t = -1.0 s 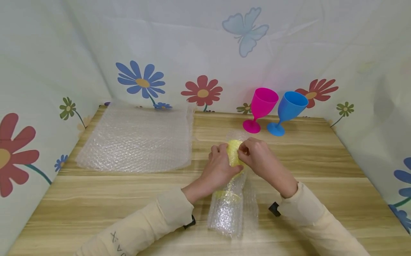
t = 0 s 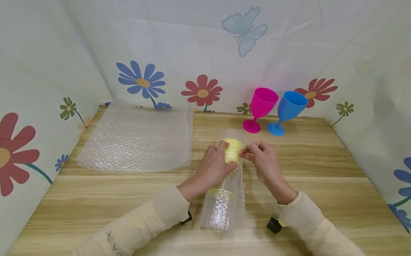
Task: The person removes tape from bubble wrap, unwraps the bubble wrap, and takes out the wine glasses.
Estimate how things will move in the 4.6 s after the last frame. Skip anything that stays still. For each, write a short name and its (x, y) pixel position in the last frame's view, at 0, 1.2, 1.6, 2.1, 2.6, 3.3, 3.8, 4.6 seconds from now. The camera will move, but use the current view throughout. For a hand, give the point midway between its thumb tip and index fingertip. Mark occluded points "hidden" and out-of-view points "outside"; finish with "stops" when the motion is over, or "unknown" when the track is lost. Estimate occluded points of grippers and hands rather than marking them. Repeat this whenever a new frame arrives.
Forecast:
clear bubble wrap sheet: (225, 191) (227, 189) (228, 189) (229, 188) (232, 189) (241, 184) (244, 182) (247, 180)
small piece of clear tape: (242, 153) (267, 159) hidden hidden hidden hidden hidden hidden
left hand: (228, 153) (224, 154) (225, 154) (225, 155) (234, 162) (229, 160) (226, 158) (221, 157)
right hand: (243, 147) (266, 149) (255, 179) (237, 180) (239, 182) (250, 177) (256, 175) (259, 175)

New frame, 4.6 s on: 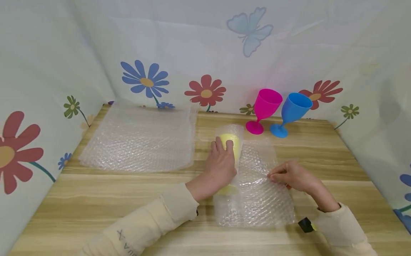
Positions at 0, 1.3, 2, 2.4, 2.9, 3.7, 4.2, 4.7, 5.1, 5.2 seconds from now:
yellow plastic wine glass: (231, 154) (228, 152) (229, 151) (231, 152) (237, 154) (240, 156) (238, 156) (236, 155) stops
clear bubble wrap sheet: (250, 182) (252, 179) (256, 179) (259, 178) (269, 178) (272, 178) (270, 178) (268, 178) (264, 179) (265, 179)
left hand: (224, 158) (220, 153) (232, 152) (230, 152) (236, 153) (236, 154) (233, 154) (230, 155) stops
right hand: (263, 177) (270, 174) (273, 173) (277, 173) (287, 171) (287, 175) (279, 181) (273, 176) (256, 174) (254, 172)

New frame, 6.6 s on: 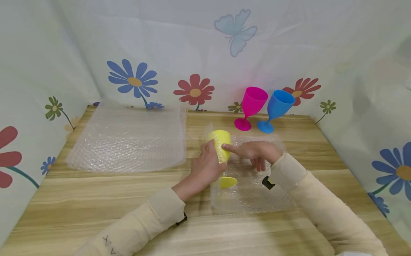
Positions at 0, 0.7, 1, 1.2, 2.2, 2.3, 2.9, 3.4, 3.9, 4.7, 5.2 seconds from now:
yellow plastic wine glass: (222, 152) (221, 153) (222, 154) (223, 154) (242, 156) (244, 156) (246, 156) (252, 157) (252, 161) (252, 170) (259, 176)
clear bubble wrap sheet: (252, 174) (252, 174) (253, 174) (253, 174) (258, 176) (258, 177) (257, 176) (258, 175) stops
left hand: (215, 152) (213, 150) (216, 149) (214, 151) (203, 158) (202, 159) (198, 156) (202, 166) (202, 168) stops
right hand: (228, 149) (217, 153) (217, 153) (217, 153) (236, 152) (238, 152) (241, 152) (245, 151) (244, 155) (245, 170) (252, 180)

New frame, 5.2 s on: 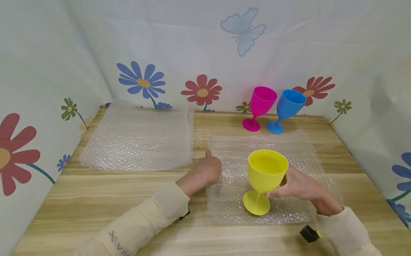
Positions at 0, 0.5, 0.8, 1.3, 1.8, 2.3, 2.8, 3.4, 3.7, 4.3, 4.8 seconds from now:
yellow plastic wine glass: (265, 178) (269, 175) (268, 167) (267, 145) (270, 121) (263, 107) (253, 99) (242, 100) (238, 101) (234, 105) (234, 105)
right hand: (258, 182) (260, 179) (258, 171) (254, 149) (254, 123) (248, 108) (240, 99) (234, 99) (231, 101) (228, 104) (228, 105)

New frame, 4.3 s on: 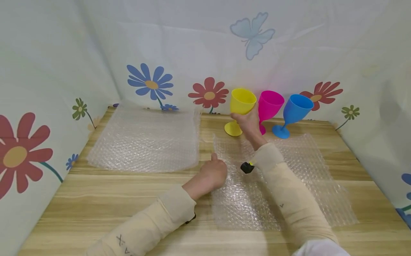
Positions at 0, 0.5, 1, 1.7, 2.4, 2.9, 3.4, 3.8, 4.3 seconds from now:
clear bubble wrap sheet: (277, 181) (278, 182) (278, 181) (273, 181) (240, 182) (217, 183) (184, 173) (157, 152) (143, 128)
left hand: (215, 172) (215, 173) (215, 172) (215, 163) (201, 153) (182, 148) (149, 132) (110, 115) (85, 107)

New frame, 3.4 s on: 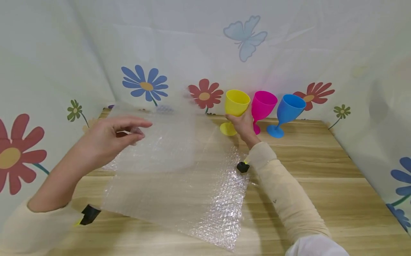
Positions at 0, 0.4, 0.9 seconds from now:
clear bubble wrap sheet: (179, 173) (151, 152) (138, 129)
left hand: (143, 132) (104, 116) (80, 108)

